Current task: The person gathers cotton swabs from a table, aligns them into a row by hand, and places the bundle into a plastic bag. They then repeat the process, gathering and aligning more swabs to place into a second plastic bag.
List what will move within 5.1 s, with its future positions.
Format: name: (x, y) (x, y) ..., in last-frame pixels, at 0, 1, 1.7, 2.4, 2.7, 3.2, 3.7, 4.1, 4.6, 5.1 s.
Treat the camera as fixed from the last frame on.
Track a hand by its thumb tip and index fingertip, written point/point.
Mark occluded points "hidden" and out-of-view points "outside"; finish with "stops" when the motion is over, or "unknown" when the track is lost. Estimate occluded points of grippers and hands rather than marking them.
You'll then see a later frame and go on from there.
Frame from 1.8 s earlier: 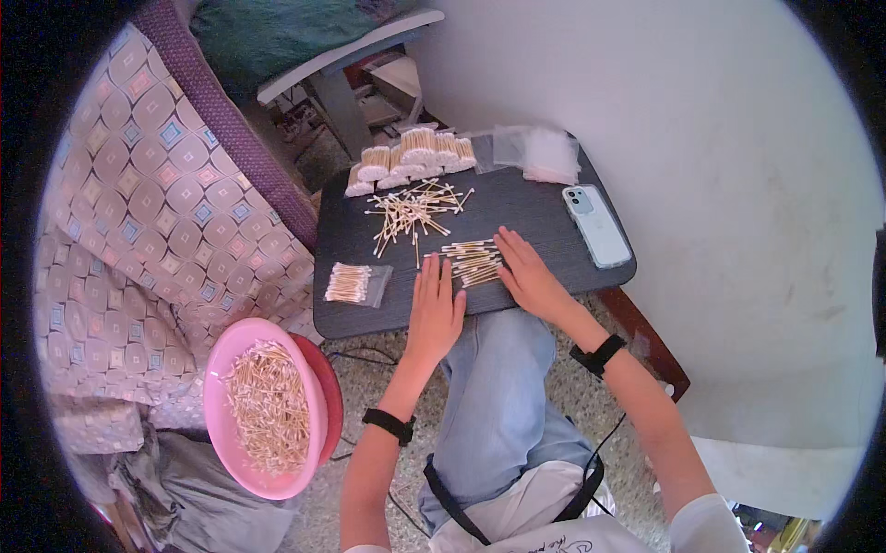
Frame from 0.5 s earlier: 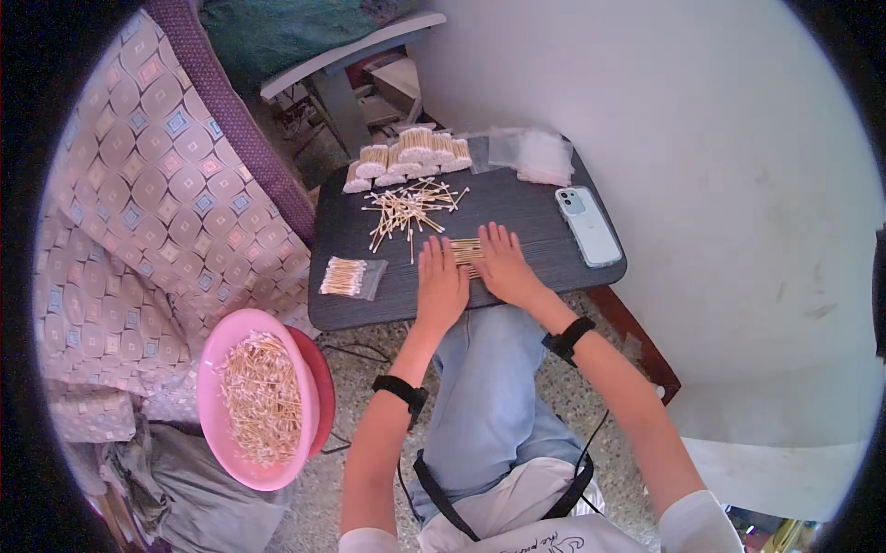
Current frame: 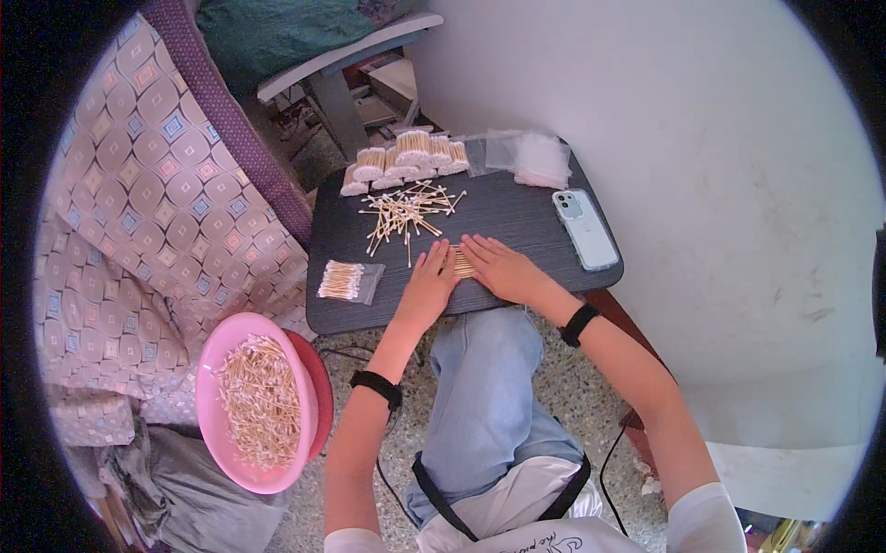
small bundle of cotton swabs: (461, 263) (468, 317) (489, 402) (493, 365) (493, 379) (404, 314) (402, 317) (407, 303) hidden hidden
clear plastic bag of cotton swabs: (349, 282) (349, 282) (349, 282) (349, 282) (351, 279) (374, 299) (367, 300) (374, 298) stops
left hand: (457, 279)/(450, 250) (462, 328)/(457, 314) (478, 385)/(471, 388) (441, 332)/(422, 305) (382, 293)/(361, 271) (390, 316)/(383, 292) (379, 305)/(374, 286) (400, 311)/(394, 286) (406, 318)/(402, 289) (404, 319)/(401, 293)
right hand: (470, 277)/(461, 246) (481, 321)/(475, 310) (478, 413)/(475, 408) (500, 377)/(503, 379) (500, 385)/(503, 386) (414, 323)/(425, 322) (411, 324)/(422, 321) (411, 313)/(421, 312) (407, 315)/(412, 304) (415, 312)/(417, 298)

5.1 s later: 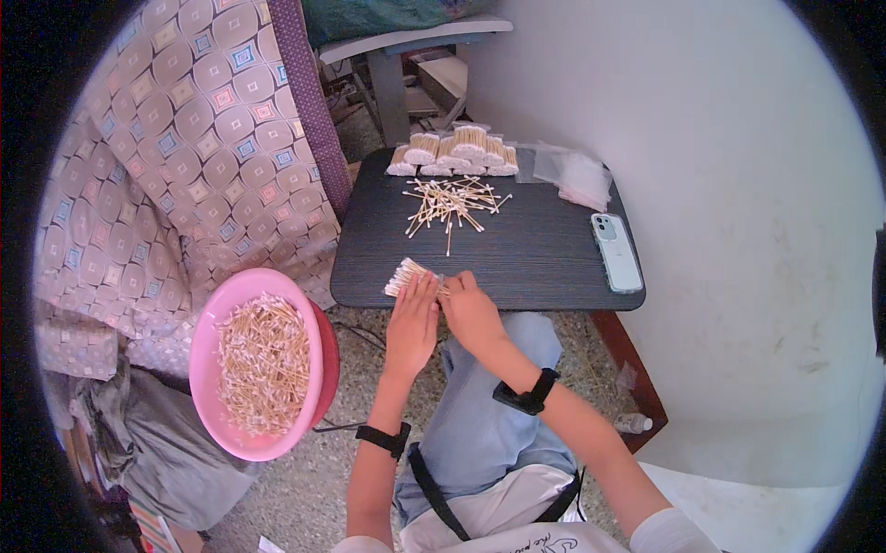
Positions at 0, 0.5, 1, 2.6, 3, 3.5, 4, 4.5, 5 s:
clear plastic bag of cotton swabs: (414, 281) (412, 283) (416, 284) (451, 304) (449, 285) (451, 287) (454, 289) (437, 280) (385, 275)
left hand: (433, 306)/(433, 279) (438, 313)/(434, 280) (445, 306)/(432, 288) (448, 312)/(433, 276) (445, 280)/(443, 266) (443, 276)/(447, 265) (442, 277)/(452, 266) (426, 276)/(421, 267) (447, 269)/(435, 239)
right hand: (443, 301)/(448, 287) (440, 292)/(438, 286) (447, 293)/(446, 282) (471, 272)/(466, 265) (456, 280)/(450, 264) (458, 279)/(457, 269) (460, 275)/(458, 271) (473, 264)/(464, 259) (469, 245)/(476, 227)

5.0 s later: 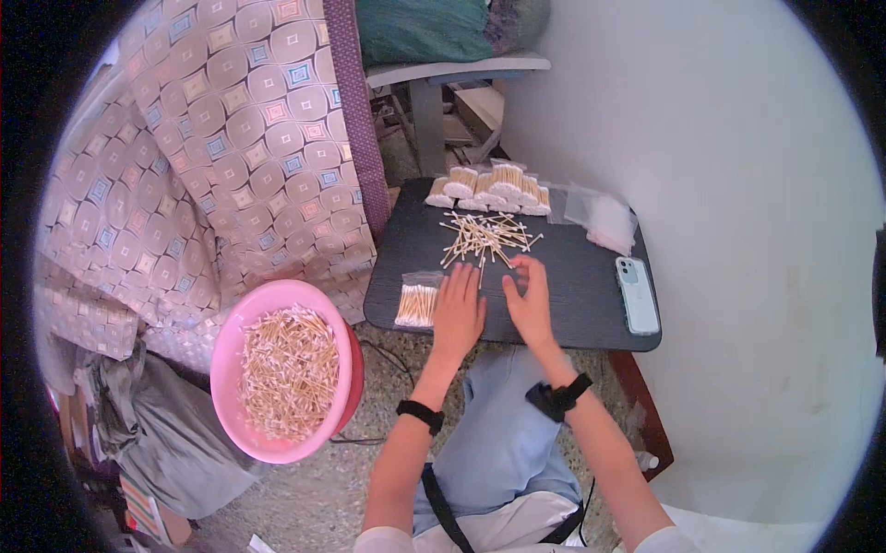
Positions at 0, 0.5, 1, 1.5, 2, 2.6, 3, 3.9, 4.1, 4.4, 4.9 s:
bunch of cotton swabs: hidden (512, 236) (528, 273) (522, 282) (539, 292) (544, 295) (545, 296) (531, 298) stops
left hand: (481, 299)/(472, 270) (497, 299)/(470, 263) (494, 300)/(473, 268) (501, 305)/(482, 266) (544, 317)/(533, 273) (539, 312)/(536, 284) (543, 320)/(536, 282) (521, 303)/(530, 281) (513, 300)/(522, 279) (517, 297)/(521, 279) (509, 294)/(518, 281)
right hand: (503, 279)/(512, 262) (480, 274)/(499, 219) (533, 291)/(524, 265) (529, 300)/(531, 267) (539, 305)/(537, 277) (546, 303)/(546, 271) (548, 308)/(543, 280) (551, 302)/(539, 287) stops

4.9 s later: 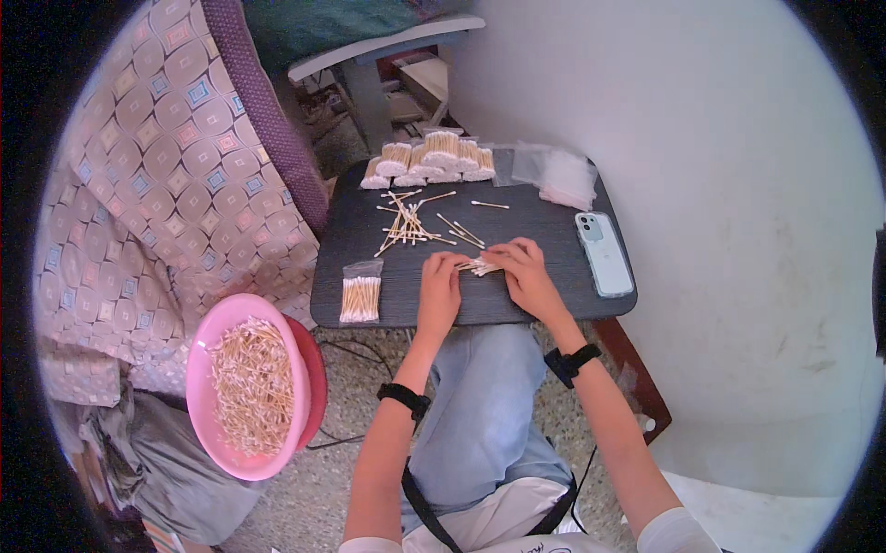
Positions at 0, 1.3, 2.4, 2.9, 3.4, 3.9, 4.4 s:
bunch of cotton swabs: (479, 265) (491, 273) (475, 276) (471, 278) (475, 278) stops
left hand: (457, 271)/(464, 257) (488, 287)/(486, 253) (471, 282)/(476, 250) (441, 250)/(450, 239) (455, 265)/(457, 246) unknown
right hand: (510, 273)/(487, 253) (503, 276)/(494, 254) (490, 287)/(479, 258) (485, 274)/(489, 244) (495, 276)/(483, 251) (500, 304)/(490, 284) (494, 302)/(482, 279)

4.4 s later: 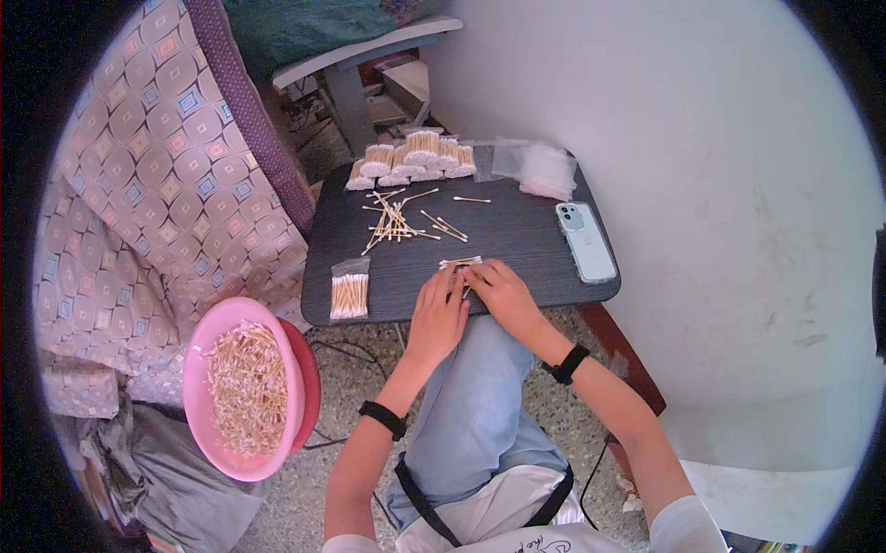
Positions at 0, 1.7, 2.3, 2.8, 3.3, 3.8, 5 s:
left hand: (466, 303)/(461, 271) (452, 257)/(450, 249) (465, 264)/(457, 244) (465, 266)/(459, 242) (459, 263)/(458, 247) (465, 266)/(464, 244) (449, 255)/(450, 236)
right hand: (479, 294)/(467, 273) (470, 258)/(469, 251) (474, 262)/(469, 247) (474, 261)/(469, 246) (476, 258)/(475, 251) (480, 252)/(475, 244) (473, 259)/(470, 242)

